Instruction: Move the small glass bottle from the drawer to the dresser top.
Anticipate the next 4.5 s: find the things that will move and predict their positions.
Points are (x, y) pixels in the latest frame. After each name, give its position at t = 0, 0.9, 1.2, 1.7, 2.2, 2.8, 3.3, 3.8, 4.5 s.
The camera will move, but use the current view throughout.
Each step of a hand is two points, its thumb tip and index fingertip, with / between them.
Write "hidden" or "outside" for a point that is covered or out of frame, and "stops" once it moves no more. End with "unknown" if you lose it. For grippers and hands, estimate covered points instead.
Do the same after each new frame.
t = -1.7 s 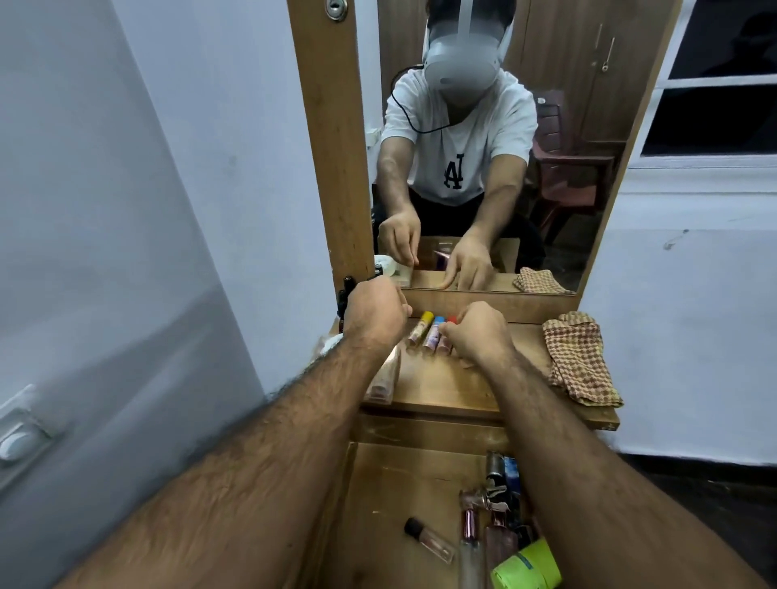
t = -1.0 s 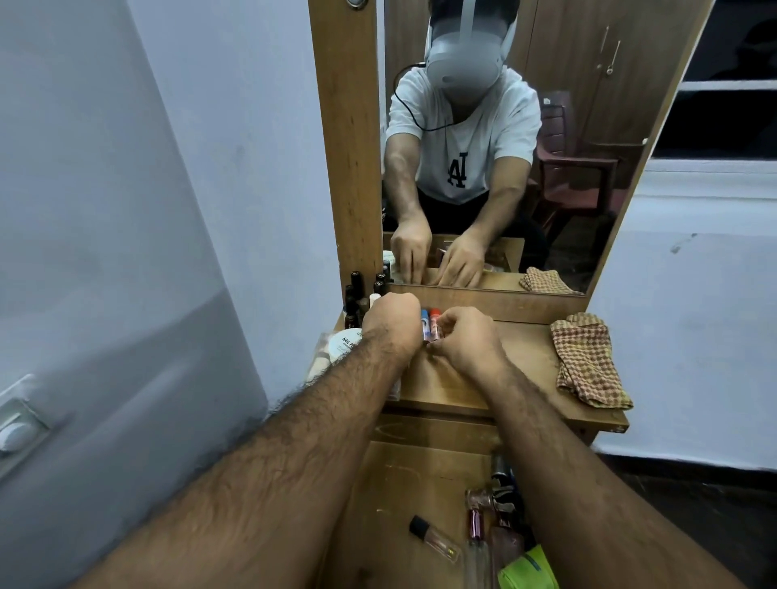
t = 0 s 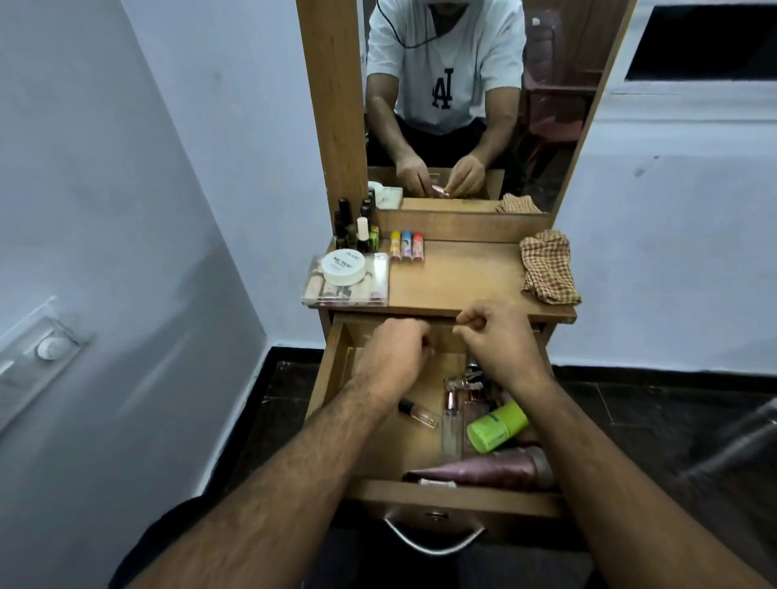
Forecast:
small black-capped vial: (418, 413) (422, 367) (445, 311) (434, 247) stops
small glass bottle with clear cap: (459, 385) (459, 385) (459, 385) (459, 385) (459, 385) (459, 385) (459, 385) (465, 381) (450, 352)
left hand: (430, 348)/(436, 344) (420, 372)/(433, 359) (411, 305)/(409, 285) (414, 240)/(417, 236) (409, 249)/(415, 245) (447, 287)/(452, 274) (455, 402)/(445, 394) (468, 418)/(447, 410) (451, 342)/(442, 347)
right hand: (455, 327)/(454, 324) (431, 384)/(435, 377) (442, 322)/(448, 317) (428, 248)/(433, 255) (429, 249)/(432, 254) (456, 260)/(458, 279) (495, 370)/(487, 372) (474, 388)/(476, 369) (470, 363)/(463, 353)

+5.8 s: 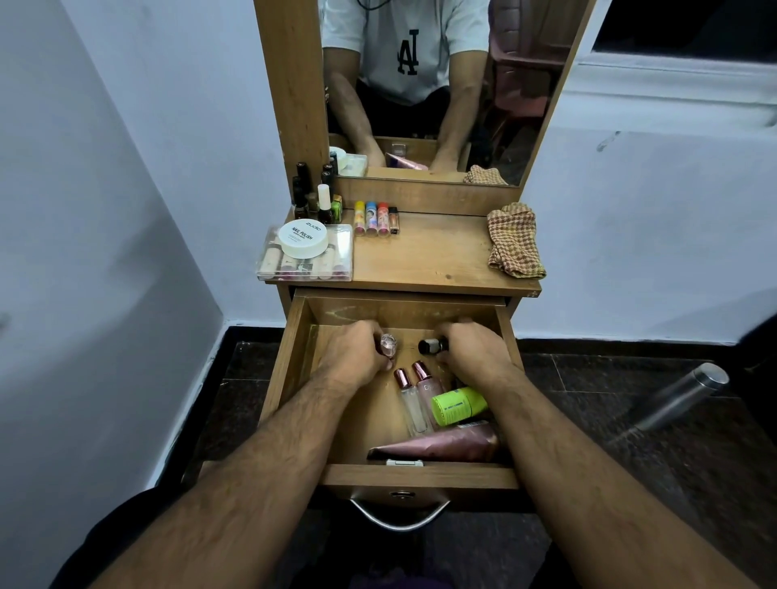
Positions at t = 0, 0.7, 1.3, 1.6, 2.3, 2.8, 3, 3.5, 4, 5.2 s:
small glass bottle with clear cap: (386, 346) (426, 294) (411, 193) (405, 199) (409, 195) stops
small glass bottle with black cap: (435, 346) (460, 282) (438, 199) (425, 195) stops
small blue spray bottle: (459, 344) (459, 344) (459, 344) (459, 344) (459, 344) (459, 344) (456, 344) (447, 343) (484, 314) (487, 261)
small gold-capped bottle: hidden (458, 385) (458, 385) (458, 385) (458, 385) (458, 385) (458, 385) (458, 385) (458, 385) (398, 254)
left hand: (392, 362)/(386, 336) (429, 312)/(423, 287) (410, 204)/(406, 195) (407, 209)/(400, 199) (418, 197)/(413, 189) (421, 335)/(422, 330) (422, 351)/(428, 350) (398, 339)/(407, 338) (447, 371)/(475, 376) (398, 277)/(400, 262)
right hand: (440, 350)/(435, 336) (445, 294)/(451, 292) (427, 210)/(438, 209) (418, 213)/(429, 209) (432, 205)/(436, 207) (475, 330)/(464, 331) (469, 342)/(449, 336) (472, 342)/(461, 338) (483, 331)/(486, 319) (476, 271)/(483, 268)

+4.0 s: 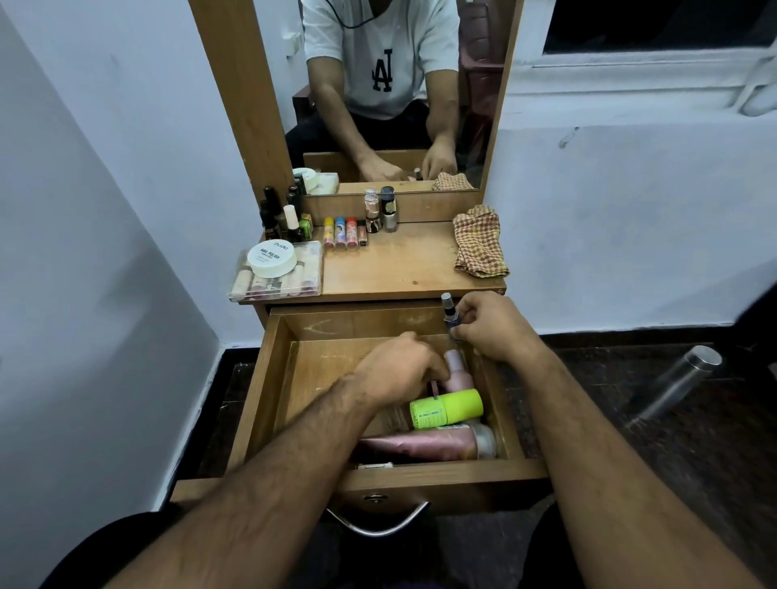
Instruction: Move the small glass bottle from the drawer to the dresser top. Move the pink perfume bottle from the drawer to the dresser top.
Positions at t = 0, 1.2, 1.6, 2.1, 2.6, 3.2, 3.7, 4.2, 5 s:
small blue spray bottle: (452, 316) (443, 264) (408, 234) (385, 217) stops
small gold-capped bottle: (433, 387) (359, 265) (376, 225) (373, 214) (375, 219) stops
left hand: (420, 375)/(449, 377) (360, 287)/(360, 274) (384, 238)/(375, 234) (378, 222)/(369, 217) (380, 223)/(370, 223) (388, 227)/(383, 214) (367, 365)/(361, 369) (364, 374)/(335, 394) (378, 404)/(363, 371)
right hand: (452, 333)/(454, 321) (435, 275)/(440, 272) (406, 244)/(409, 235) (388, 227)/(391, 218) (394, 225)/(390, 216) (410, 221)/(410, 209) (432, 356)/(426, 351) (390, 392)/(397, 394) (390, 409)/(402, 392)

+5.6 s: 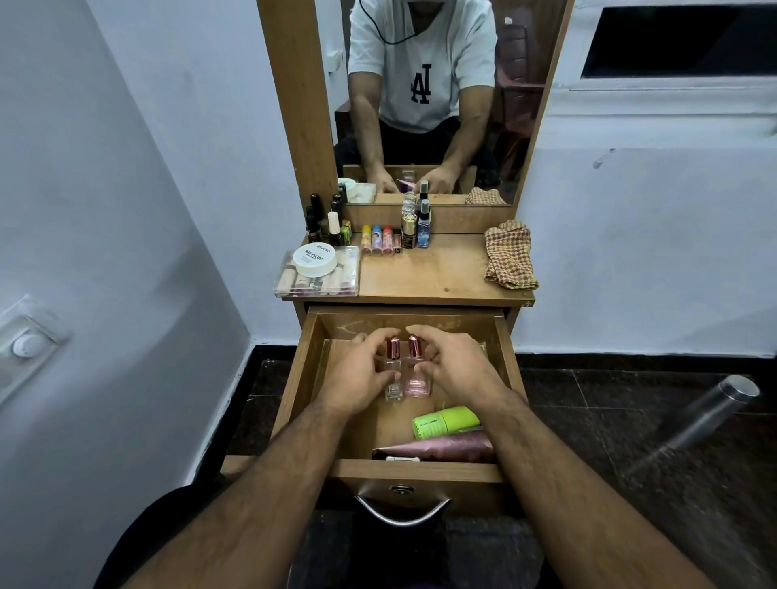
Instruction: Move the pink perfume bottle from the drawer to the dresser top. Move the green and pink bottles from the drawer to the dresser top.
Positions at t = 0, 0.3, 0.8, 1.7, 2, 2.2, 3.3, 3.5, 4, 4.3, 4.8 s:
clear perfume bottle with pink cap: (393, 370) (395, 372) (423, 272) (449, 214) (446, 215) (447, 215) (449, 203) stops
pink glass perfume bottle: (418, 369) (419, 369) (472, 281) (469, 214) stops
lime green bottle: (446, 423) (446, 423) (446, 423) (446, 423) (446, 423) (446, 423) (447, 419) (447, 419) (416, 366) (413, 360) (432, 253)
pink bottle with white cap: (484, 393) (484, 393) (484, 393) (484, 393) (484, 393) (484, 393) (484, 393) (484, 393) (472, 373) (464, 361) (494, 247)
left hand: (396, 373)/(398, 329) (399, 376)/(401, 343) (428, 279)/(418, 240) (450, 216)/(448, 187) (448, 212)/(445, 189) (446, 210)/(447, 187) (449, 427)/(441, 412) (450, 429)/(443, 407) (425, 376)/(414, 363) (420, 370)/(408, 357) (442, 262)/(428, 249)
right hand: (419, 367)/(405, 325) (424, 367)/(413, 323) (468, 281)/(477, 257) (474, 218)/(483, 200) (477, 216)/(480, 199) (478, 217)/(480, 200) (489, 362)/(480, 357) (504, 353)/(498, 345) (482, 377)/(472, 373) (470, 381)/(465, 369) (489, 271)/(494, 252)

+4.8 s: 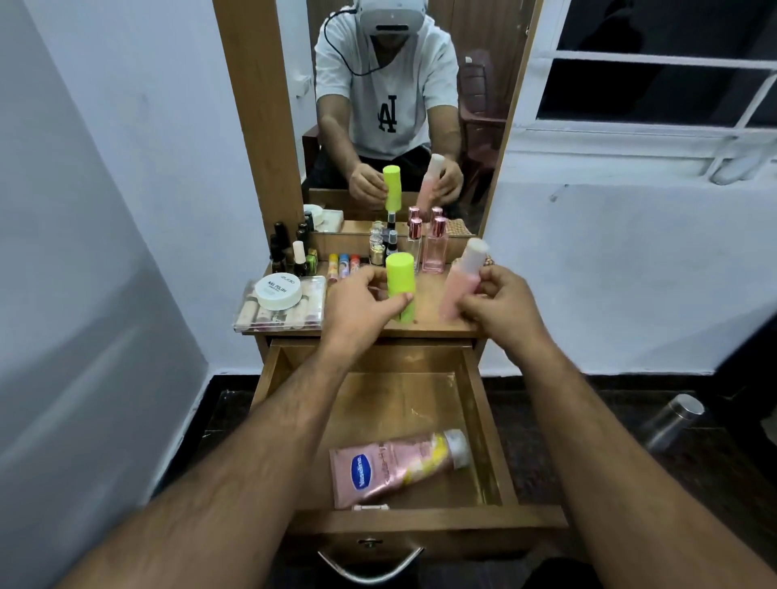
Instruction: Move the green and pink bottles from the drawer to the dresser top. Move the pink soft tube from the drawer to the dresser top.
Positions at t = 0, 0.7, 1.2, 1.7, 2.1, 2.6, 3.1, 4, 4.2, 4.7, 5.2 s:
lime green bottle: (401, 287) (419, 257) stops
pink bottle with white cap: (461, 281) (442, 252) stops
pink Vaseline lotion tube: (398, 466) (398, 466) (398, 466) (398, 466) (398, 466) (398, 466) (407, 463) (394, 358) (399, 343) (400, 354) (389, 290)
left hand: (410, 296)/(396, 282) (424, 258)/(408, 246) (421, 258)/(405, 249) (425, 280)/(414, 267) (410, 385)/(409, 375) (378, 454)/(377, 426) (381, 477)/(380, 430) (383, 384)/(381, 378) (392, 368)/(389, 366) (362, 325)/(360, 338) (362, 291)/(362, 294)
right hand: (457, 304)/(462, 285) (447, 265)/(446, 254) (445, 266)/(446, 254) (463, 260)/(469, 246) (461, 328)/(465, 314) (454, 425)/(442, 405) (458, 430)/(445, 411) (443, 381)/(449, 403) (414, 381)/(411, 389) (441, 370)/(441, 369) (431, 288)/(448, 278)

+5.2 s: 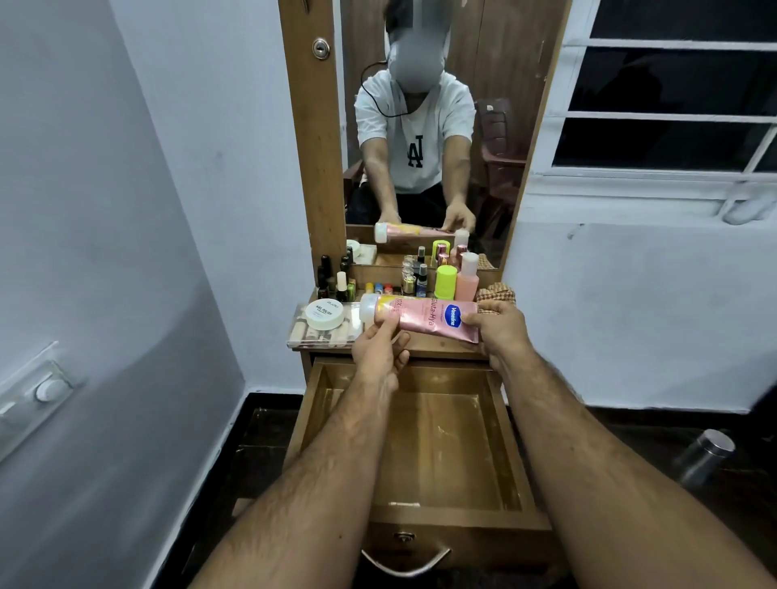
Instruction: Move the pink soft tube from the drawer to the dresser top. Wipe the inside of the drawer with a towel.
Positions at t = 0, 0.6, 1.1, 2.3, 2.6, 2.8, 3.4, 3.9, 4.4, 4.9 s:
pink Vaseline lotion tube: (420, 316) (407, 315) (409, 318) (400, 310) (400, 310) (400, 310) (400, 310) (400, 310) (400, 310) hidden
checkered towel: (497, 298) (497, 298) (497, 298) (497, 298) (507, 311) (510, 320) (511, 359) (433, 353) (433, 360) (443, 381)
left hand: (398, 315)/(397, 318) (391, 323)/(380, 325) (401, 333)/(391, 327) (497, 316)/(485, 305) (496, 317)/(486, 310) (496, 321)/(483, 311) (479, 330)/(481, 337) (433, 323)/(424, 313) (419, 328)/(418, 316) (389, 331)/(408, 339)
right hand: (457, 314)/(473, 306) (450, 320)/(452, 314) (453, 323)/(459, 308) (523, 319)/(528, 321) (506, 320)/(516, 332) (508, 333)/(526, 334) (527, 369)/(534, 360) (418, 398)/(443, 332) (424, 351)/(426, 327) (491, 326)/(475, 335)

